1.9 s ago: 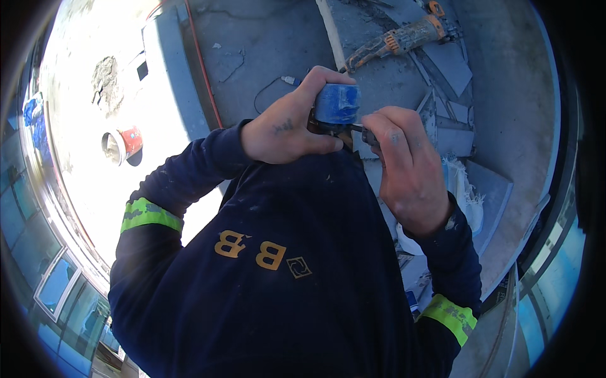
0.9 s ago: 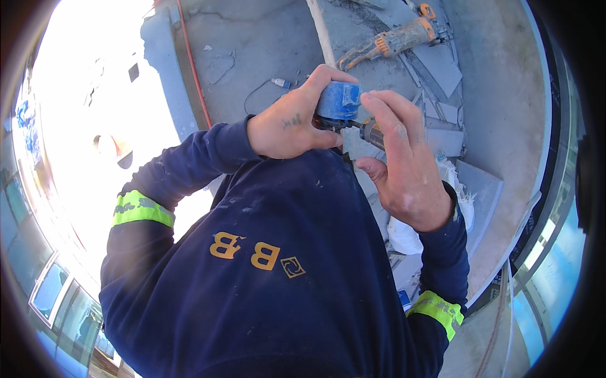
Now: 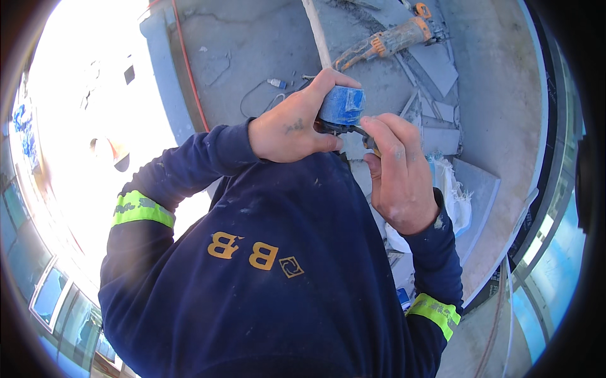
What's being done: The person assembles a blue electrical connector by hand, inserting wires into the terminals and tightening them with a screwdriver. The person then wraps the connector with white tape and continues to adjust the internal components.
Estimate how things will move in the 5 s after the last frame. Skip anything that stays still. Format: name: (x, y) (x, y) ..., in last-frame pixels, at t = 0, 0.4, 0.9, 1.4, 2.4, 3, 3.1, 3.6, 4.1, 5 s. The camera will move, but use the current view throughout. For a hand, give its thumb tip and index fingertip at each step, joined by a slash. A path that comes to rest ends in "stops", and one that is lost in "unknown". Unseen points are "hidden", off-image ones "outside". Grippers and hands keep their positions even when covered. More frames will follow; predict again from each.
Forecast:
blue electrical connector with grey cable: (341, 107) (337, 105) (335, 103) (340, 106) (340, 108) (342, 120) (343, 118) (339, 116) (346, 152) (312, 89)
stubby screwdriver: (371, 141) (379, 136) (374, 133) (362, 132) (357, 135) (375, 147) (359, 147) (362, 148) (349, 174) (397, 124)
left hand: (336, 141)/(353, 88) (337, 143)/(351, 87) (334, 142)/(350, 88) (332, 137)/(352, 86) (334, 140)/(355, 89) (331, 141)/(353, 97) (332, 142)/(355, 100) (331, 144)/(351, 102) (327, 173)/(350, 139) (318, 115)/(319, 72)
right hand: (365, 145)/(376, 109) (359, 151)/(367, 118) (349, 150)/(365, 119) (353, 147)/(367, 121) (353, 147)/(371, 114) (357, 159)/(375, 141) (351, 156)/(368, 145) (349, 152)/(363, 138) (341, 181)/(350, 168) (385, 119)/(391, 116)

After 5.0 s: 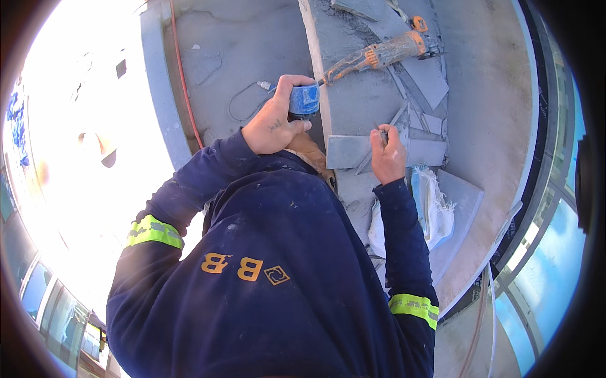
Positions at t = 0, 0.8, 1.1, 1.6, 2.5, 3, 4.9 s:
blue electrical connector with grey cable: (304, 100) (297, 114) (258, 141) (263, 145) (252, 77) (258, 82) hidden
stubby screwdriver: (383, 136) (371, 102) stops
left hand: (308, 125)/(312, 83) (206, 149)/(172, 118) (217, 189)/(203, 169) (207, 216)/(200, 213) (240, 191)/(239, 192) (238, 180)/(238, 184) (219, 158)/(223, 158)
right hand: (372, 131)/(378, 128) (321, 132)/(301, 99) (272, 150)/(268, 129) (267, 187)/(271, 119) (253, 68)/(250, 78) (256, 78)/(258, 82) unknown

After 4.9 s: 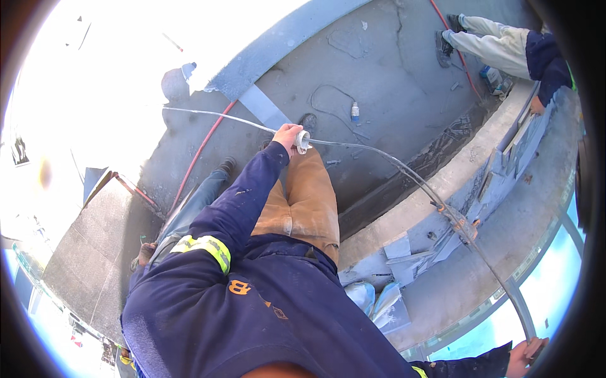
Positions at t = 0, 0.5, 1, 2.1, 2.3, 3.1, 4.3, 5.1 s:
blue electrical connector with grey cable: hidden hidden hidden outside outside outside (483, 358) (452, 375)
white taped connector housing: (302, 142) (163, 108) (271, 117) (463, 355) (474, 350) (474, 351) (468, 330) (440, 363)
left hand: (300, 125)/(298, 127) (146, 108)/(144, 94) (247, 118)/(267, 100) (440, 367)/(485, 337) (452, 365)/(494, 329) (446, 377)/(500, 320) (446, 356)/(492, 302) (413, 360)/(466, 365)

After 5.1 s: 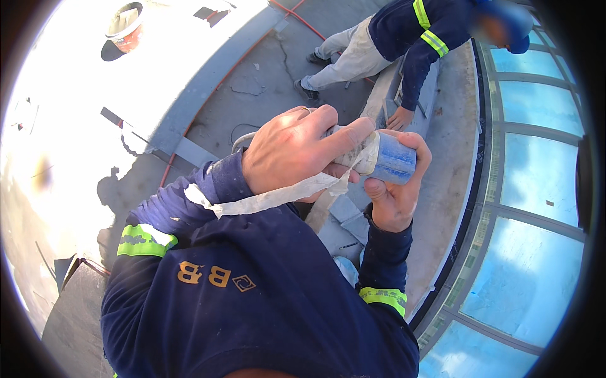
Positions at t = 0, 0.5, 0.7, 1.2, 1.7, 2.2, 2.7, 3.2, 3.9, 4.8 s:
blue electrical connector with grey cable: (392, 159) (321, 184) (325, 188) (350, 177) (378, 194) (353, 197) (344, 195) (344, 196) (336, 202) (345, 199)
white taped connector housing: (360, 151) (305, 175) (314, 177) (347, 170) (374, 186) (345, 189) (333, 188) (333, 190) (324, 194) (334, 192)
bent metal wire tool: hidden hidden hidden (365, 239) (379, 230) (425, 219) (417, 206) (417, 199) (403, 192) (399, 206)
left hand: (348, 178)/(368, 123) (322, 217)/(337, 164) (318, 207)/(325, 176) (348, 195)/(350, 168) (371, 212)/(388, 181) (349, 218)/(362, 183) (341, 216)/(352, 179) (339, 221)/(351, 183) (327, 216)/(335, 183) (342, 217)/(350, 185)
right hand: (366, 185)/(404, 133) (315, 199)/(336, 166) (317, 206)/(344, 170) (362, 235)/(366, 237) (382, 233)/(382, 232) (445, 235)/(447, 225) (430, 219)/(431, 210) (422, 209)/(426, 201) (408, 209)/(413, 204) (411, 232)/(413, 225)

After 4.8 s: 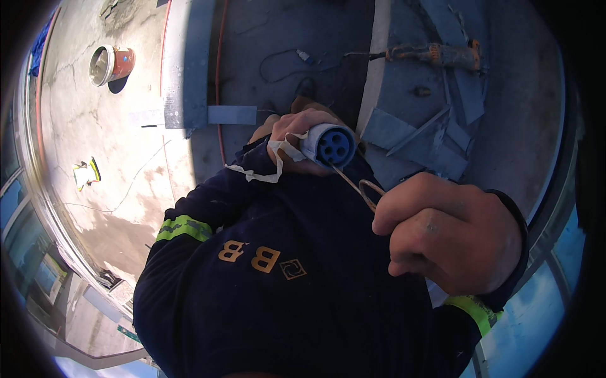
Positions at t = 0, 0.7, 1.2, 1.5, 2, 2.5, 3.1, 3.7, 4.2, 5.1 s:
blue electrical connector with grey cable: (334, 146) (334, 154) (339, 161) (336, 159) (344, 160) (340, 165) (335, 174) (340, 176) (338, 173) (332, 183)
white taped connector housing: (311, 142) (312, 152) (316, 157) (314, 155) (320, 156) (318, 160) (314, 166) (319, 166) (317, 164) (315, 186)
bent metal wire tool: (367, 198) (371, 186) (375, 215) (359, 202) (392, 208) (431, 222) (385, 224) (381, 205) stops
left hand: (338, 175)/(335, 122) (343, 167)/(337, 124) (342, 165)/(339, 130) (340, 159)/(336, 129) (348, 170)/(347, 130) (338, 196)/(352, 142) (335, 190)/(345, 152) (330, 194)/(351, 157) (330, 192)/(349, 155) (329, 208)/(334, 162)
right hand: (374, 277)/(398, 250) (391, 228)/(400, 224) (359, 245)/(365, 236) (377, 250)/(377, 239) (378, 230)/(415, 223) (444, 274)/(457, 262) (405, 260)/(401, 245) (406, 246)/(399, 235) (404, 237)/(393, 219) (396, 216)/(385, 200)

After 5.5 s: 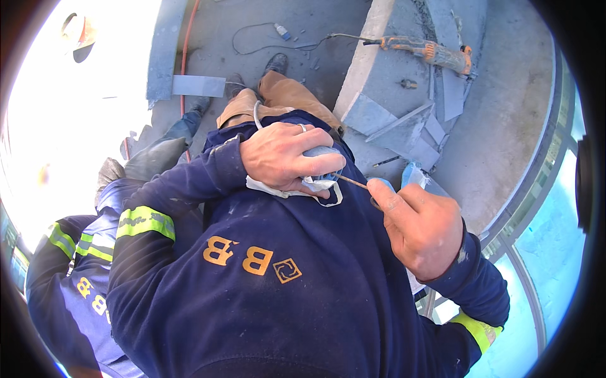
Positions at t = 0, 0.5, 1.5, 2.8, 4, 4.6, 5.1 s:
blue electrical connector with grey cable: (325, 164) (350, 175) (303, 143) (318, 142) (328, 143) stops
white taped connector housing: (308, 167) (300, 162) (280, 149) (295, 147) (312, 152) (315, 155) (310, 150)
bent metal wire tool: (364, 187) (380, 172) (425, 193) (343, 160) (374, 174) (372, 158) (361, 157)
left hand: (318, 192)/(343, 164) (342, 190)/(353, 161) (320, 167)/(305, 110) (327, 165)/(321, 110) (322, 157)/(345, 129) (328, 164)/(343, 136) (326, 157)/(339, 120)
right hand: (393, 211)/(380, 189) (413, 197)/(389, 173) (435, 227)/(436, 172) (387, 190)/(387, 178) (384, 184)/(371, 174) (387, 175)/(387, 157) (385, 176)/(370, 152)

